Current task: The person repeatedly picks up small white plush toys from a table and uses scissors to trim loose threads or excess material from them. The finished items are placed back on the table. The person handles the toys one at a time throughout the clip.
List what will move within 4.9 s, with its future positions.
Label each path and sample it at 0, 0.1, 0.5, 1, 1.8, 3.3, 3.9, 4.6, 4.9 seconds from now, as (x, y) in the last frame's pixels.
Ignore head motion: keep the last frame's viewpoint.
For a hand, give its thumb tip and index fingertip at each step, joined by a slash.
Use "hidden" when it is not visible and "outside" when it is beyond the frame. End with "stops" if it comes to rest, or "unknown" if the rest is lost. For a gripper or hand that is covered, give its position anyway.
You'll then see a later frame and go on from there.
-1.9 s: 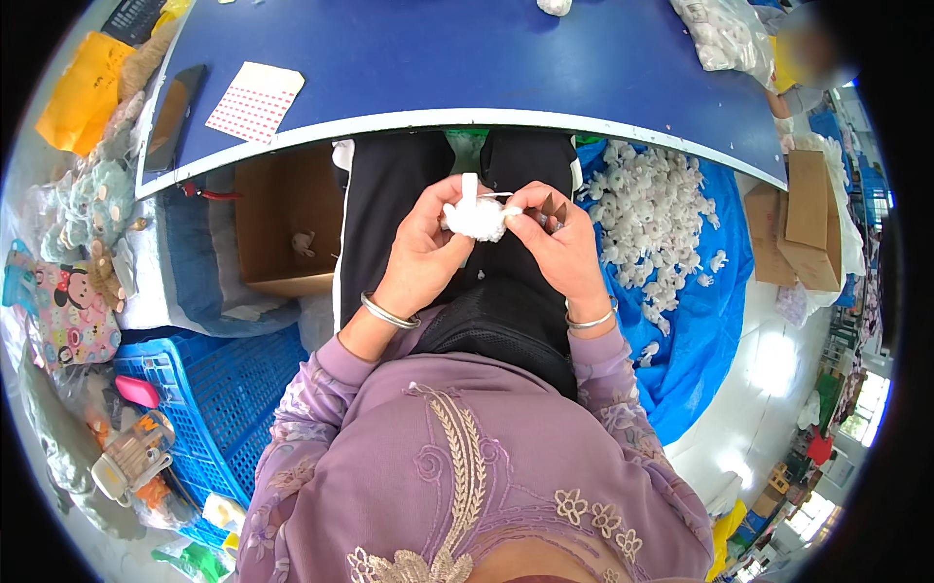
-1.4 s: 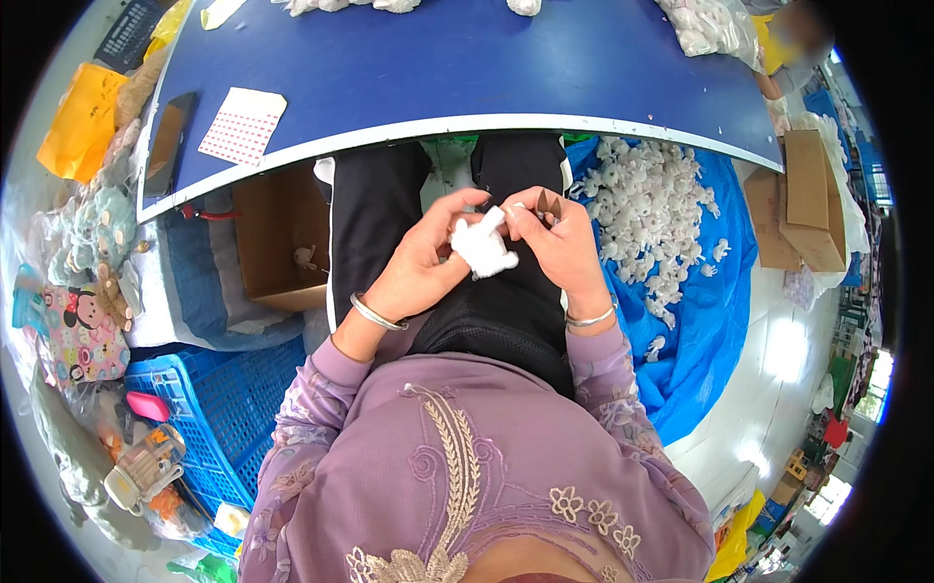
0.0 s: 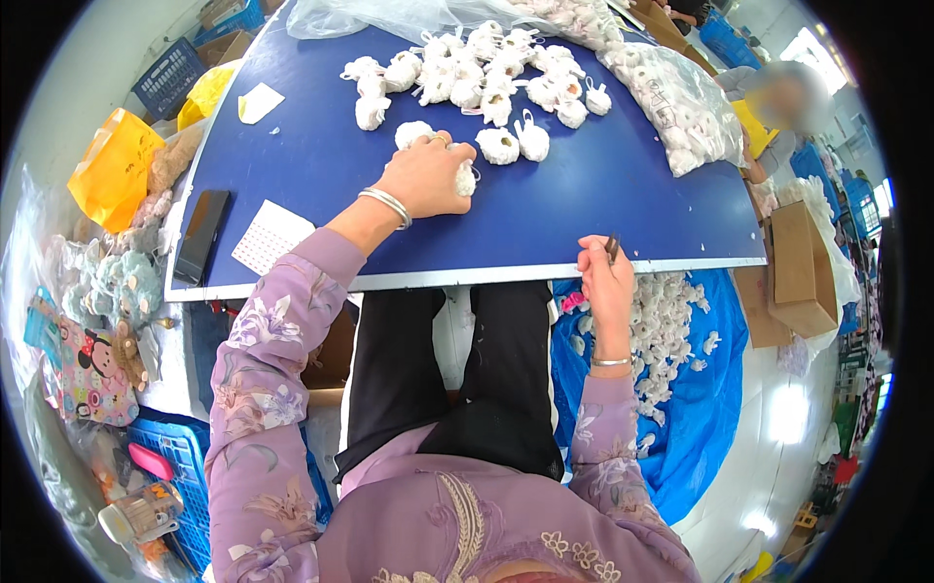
small dark thread snips: (611, 249) (603, 260) hidden hidden (534, 348) (516, 359) (653, 334) (510, 372) (541, 376)
bunch of white plush toys: (441, 157) (437, 159) (443, 331) (458, 363) (469, 374) (472, 386) (467, 391) (477, 398) (466, 380)
small white plush toy: hidden hidden (520, 338) (583, 337) hidden hidden hidden hidden hidden
left hand: (461, 192)/(467, 155) (460, 188)/(461, 147) (399, 329)/(448, 268) (430, 334)/(469, 322) (460, 371)/(485, 335) (480, 378)/(492, 349) (468, 362)/(495, 356) (481, 407)/(497, 336) (477, 389)/(486, 343)
right hand: (594, 241)/(582, 245) (587, 254)/(574, 258) (535, 338)/(511, 313) (569, 345)/(588, 322) (507, 349)/(503, 354) (496, 369)/(500, 362) (617, 325)/(620, 324) (490, 378)/(488, 369) (509, 376)/(509, 371)

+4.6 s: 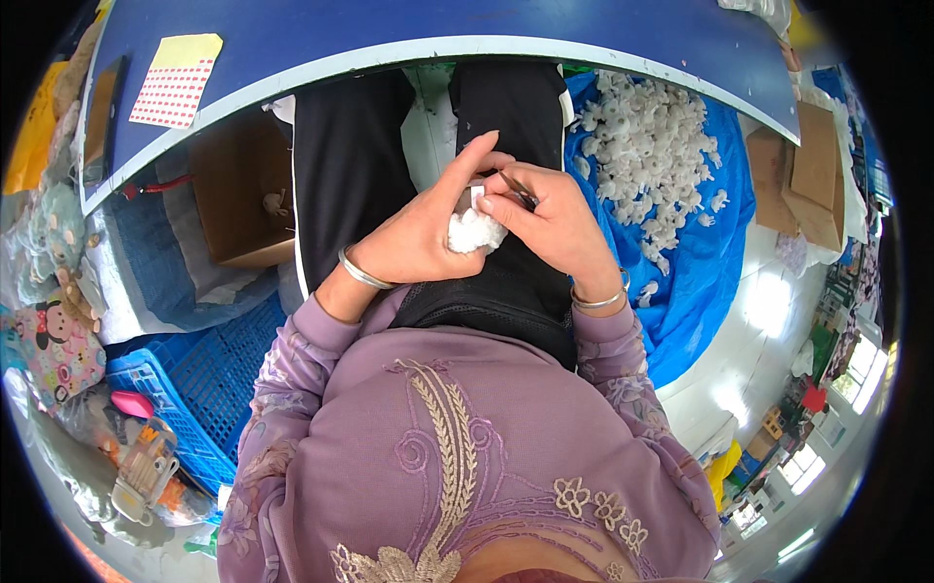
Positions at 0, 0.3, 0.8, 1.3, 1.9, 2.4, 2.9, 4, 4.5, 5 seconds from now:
small dark thread snips: (518, 191) (565, 200) (541, 215) (577, 177) (526, 176) (556, 172) (548, 176) (756, 156) outside outside
bunch of white plush toys: (473, 229) (455, 204) (453, 224) (466, 226) (472, 192) (483, 182) (487, 189) hidden hidden hidden
small white plush toy: hidden (500, 151) (458, 175) (504, 168) hidden hidden hidden hidden hidden hidden
left hand: (479, 242)/(498, 140) (472, 216)/(481, 151) (465, 195)/(474, 150) (468, 192)/(484, 149) (467, 204)/(469, 118) (469, 200)/(477, 151) (473, 205)/(476, 157) (460, 140)/(465, 92) outside outside
right hand: (491, 199)/(487, 187) (519, 196)/(518, 189) (507, 208)/(503, 201) (558, 159)/(549, 166) (493, 185)/(489, 172) (507, 186)/(514, 180) (499, 184)/(504, 184) (732, 122)/(723, 111) outside outside

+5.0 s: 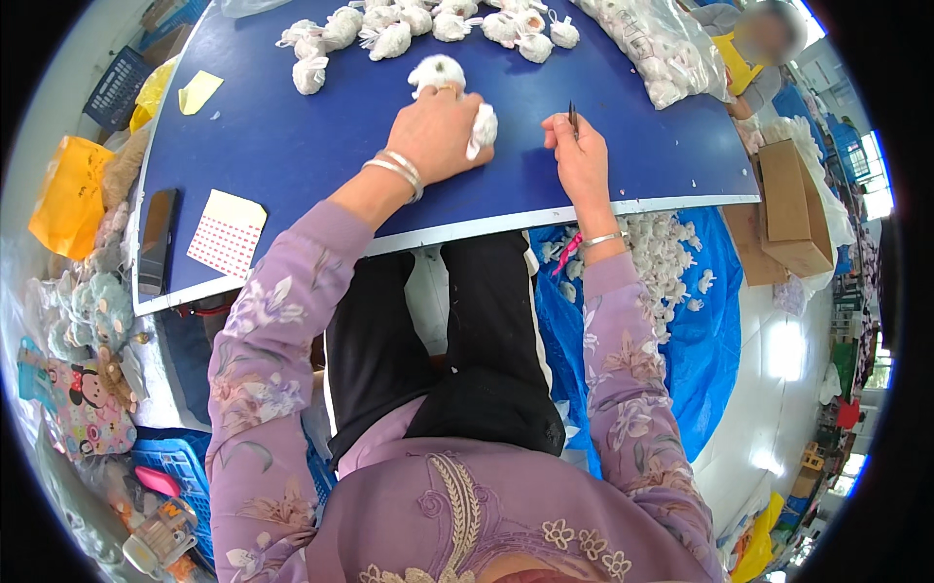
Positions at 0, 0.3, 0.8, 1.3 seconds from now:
small dark thread snips: (574, 121) (568, 120) (542, 173) (504, 245)
bunch of white plush toys: (480, 128) (448, 176) (424, 285) (399, 345)
small white plush toy: (436, 76) (425, 124) (417, 132) (459, 268)
left hand: (480, 144)/(472, 111) (458, 192)/(457, 164) (446, 288)/(464, 261) (410, 354)/(438, 318)
right hand: (556, 116)/(545, 129) (548, 117)/(540, 124) (454, 146)/(439, 102) (478, 263)/(479, 271)

